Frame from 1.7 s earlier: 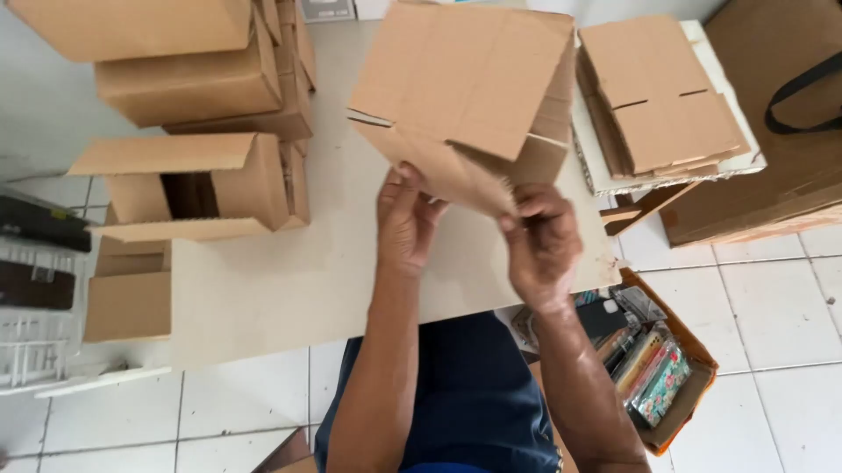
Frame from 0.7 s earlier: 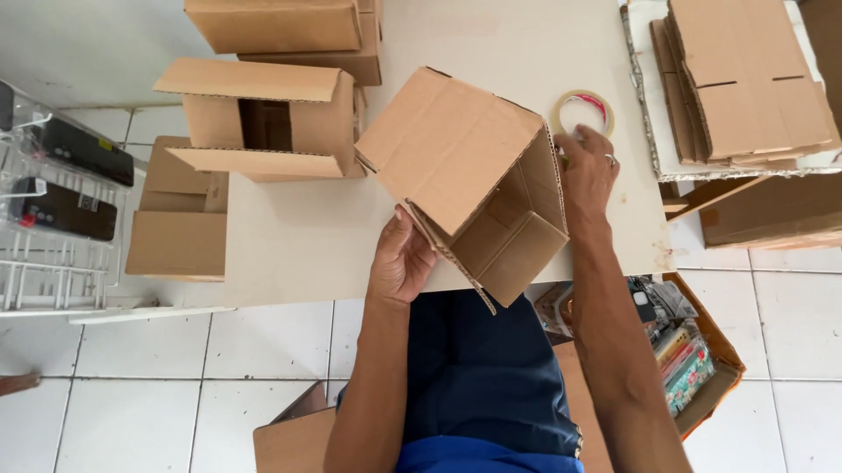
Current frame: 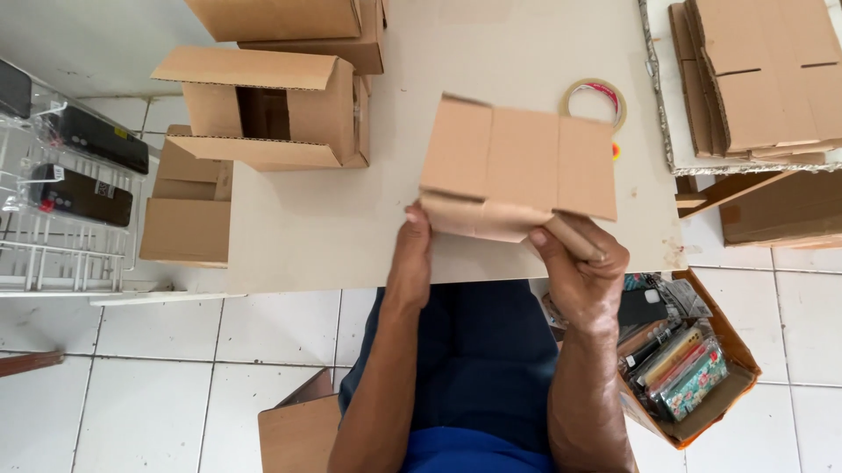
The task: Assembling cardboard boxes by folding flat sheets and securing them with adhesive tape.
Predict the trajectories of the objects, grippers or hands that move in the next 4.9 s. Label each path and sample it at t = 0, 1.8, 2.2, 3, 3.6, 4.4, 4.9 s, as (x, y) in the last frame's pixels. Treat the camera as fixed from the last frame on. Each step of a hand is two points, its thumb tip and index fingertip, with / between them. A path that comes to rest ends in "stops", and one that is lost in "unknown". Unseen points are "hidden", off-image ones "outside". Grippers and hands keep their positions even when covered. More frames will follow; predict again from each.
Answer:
small brown cardboard box: (518, 173) (558, 203) (518, 242) (487, 219) (500, 165) (486, 191) (516, 183)
left hand: (411, 196)/(440, 177) (450, 289)/(461, 244) (441, 287)/(452, 255) (381, 243)/(395, 208) (426, 233)/(432, 211) (406, 242)/(416, 223) (404, 229)/(443, 202)
right hand: (529, 235)/(537, 218) (584, 309)/(579, 272) (570, 286)/(568, 278) (621, 411)/(599, 334) (564, 261)/(587, 235) (551, 320)/(549, 272) (532, 281)/(544, 239)

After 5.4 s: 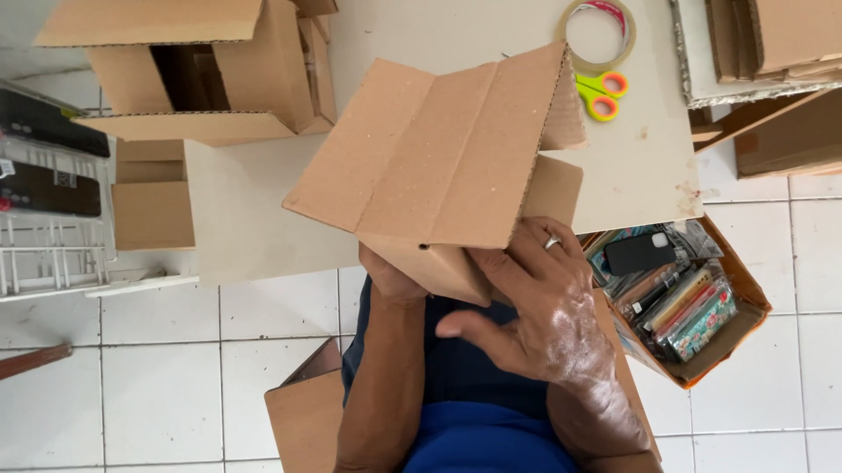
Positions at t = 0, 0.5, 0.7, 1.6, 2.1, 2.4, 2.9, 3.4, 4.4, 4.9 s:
small brown cardboard box: (445, 168) (550, 131) (553, 124) (492, 217) (500, 213) (488, 197) (492, 176) (526, 172) (498, 206) (512, 196)
left hand: (394, 202)/(429, 159) (409, 204)/(411, 138) (469, 281)/(386, 128) (377, 217)/(372, 133) (429, 204)/(386, 135) (418, 189)/(376, 135) (424, 214)/(382, 143) (391, 228)/(419, 150) (412, 206)/(397, 141) (331, 224)/(374, 140)
right hand: (441, 306)/(465, 248) (486, 238)/(541, 190) (478, 225)/(526, 197) (574, 277)/(567, 173) (602, 209)/(558, 164) (621, 250)/(562, 145) (582, 247)/(578, 146) (593, 189)/(610, 160) (635, 191)/(591, 137) (632, 204)/(620, 149)

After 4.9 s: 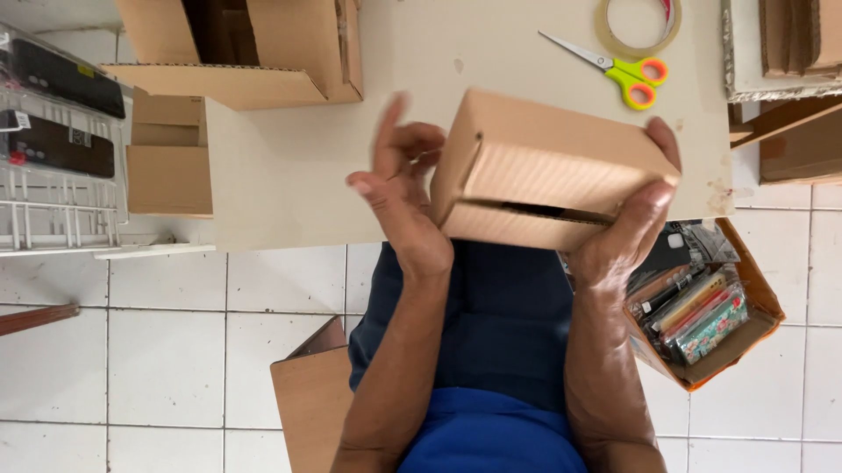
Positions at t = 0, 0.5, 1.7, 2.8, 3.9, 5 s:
small brown cardboard box: (550, 171) (461, 144) (545, 175) (550, 184) (515, 127) (478, 95)
left hand: (363, 184)/(409, 104) (508, 189)/(349, 101) (554, 284)/(429, 159) (555, 275)/(446, 157) (502, 85)/(452, 23) (483, 60)/(445, 29)
right hand: (677, 186)/(666, 130) (506, 241)/(561, 158) (588, 219)/(573, 203) (580, 253)/(577, 232) (528, 104)/(536, 62) (516, 86)/(526, 76)

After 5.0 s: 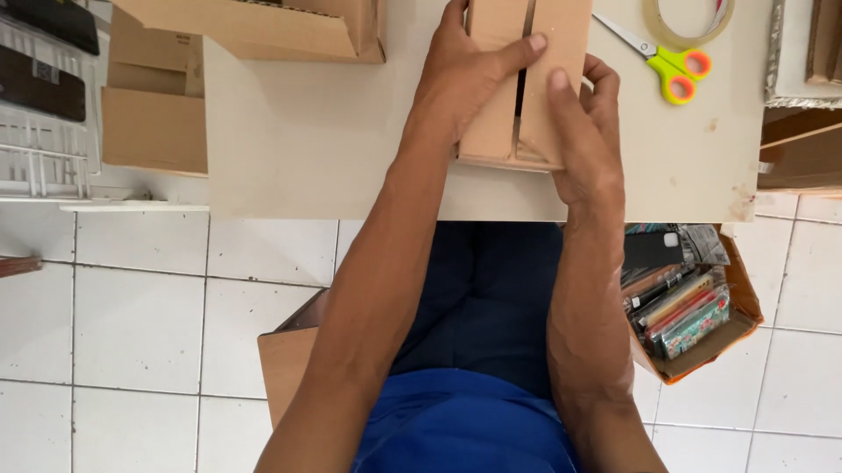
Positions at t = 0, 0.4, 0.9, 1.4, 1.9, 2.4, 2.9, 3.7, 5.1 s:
small brown cardboard box: (524, 79) (546, 124) (586, 196) (624, 263) (689, 266) (677, 248) (602, 206) (592, 184) (501, 85)
left hand: (543, 41)/outside (527, 44)/(546, 76) (538, 63)/outside (580, 337)/(579, 163) (641, 378)/(637, 344) (612, 378)/(617, 389) (537, 192)/(478, 84) (575, 286)/(521, 112) (544, 60)/(487, 44)
right hand: (570, 74)/(574, 63) (552, 251)/(641, 89) (575, 285)/(649, 155) (681, 318)/(685, 194) (829, 324)/(719, 339) (793, 354)/(714, 344) (629, 317)/(617, 306) (580, 265)/(695, 110) (537, 160)/(571, 96)

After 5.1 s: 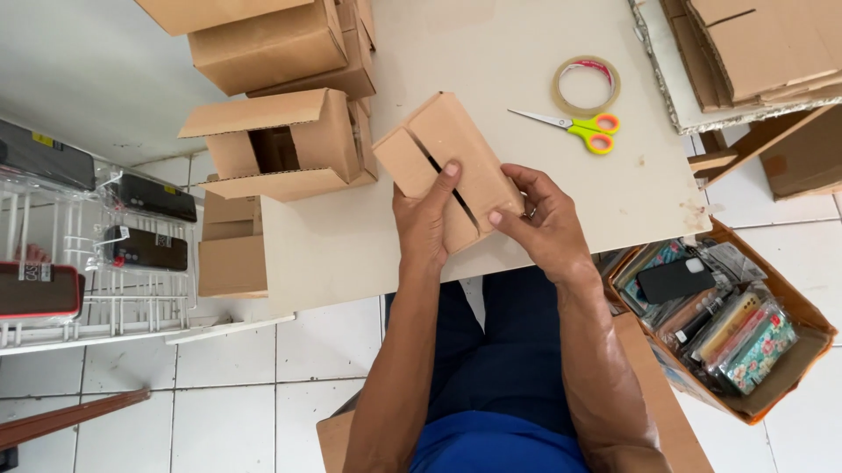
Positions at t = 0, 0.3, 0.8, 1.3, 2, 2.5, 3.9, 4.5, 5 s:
small brown cardboard box: (447, 173) (457, 164) (461, 171) (461, 171) (511, 163) (445, 206) (470, 191) (480, 191) (483, 195)
left hand: (459, 153)/(431, 151) (455, 151)/(430, 141) (431, 143)/(417, 146) (422, 144)/(411, 135) (487, 216)/(438, 135) (464, 279)/(419, 175) (426, 182)/(413, 158) (471, 206)/(458, 178) (477, 206)/(456, 183)
right hand: (493, 216)/(506, 168) (492, 212)/(508, 158) (500, 191)/(504, 171) (499, 191)/(504, 175) (502, 215)/(538, 161) (473, 294)/(491, 222) (470, 255)/(482, 185) (485, 255)/(490, 195) (499, 232)/(558, 178)

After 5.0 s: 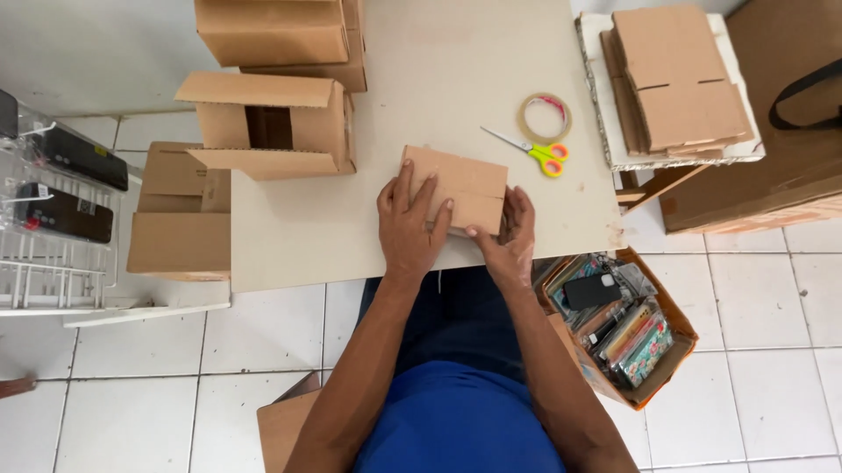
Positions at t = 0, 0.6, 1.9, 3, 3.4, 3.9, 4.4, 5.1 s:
small brown cardboard box: (454, 191) (452, 185) (446, 180) (447, 184) (446, 175) (450, 167) (440, 157) (444, 163)
left hand: (450, 199)/(433, 177) (458, 226)/(429, 185) (447, 212)/(422, 178) (444, 212)/(423, 179) (449, 211)/(425, 178) (451, 211)/(428, 180) (449, 202)/(438, 191) (456, 172)/(439, 153)
right hand: (463, 225)/(516, 185) (478, 215)/(503, 176) (480, 217)/(502, 173) (482, 220)/(507, 176) (479, 211)/(503, 168) (488, 189)/(500, 156) (483, 138)/(472, 113) (479, 132)/(471, 107)

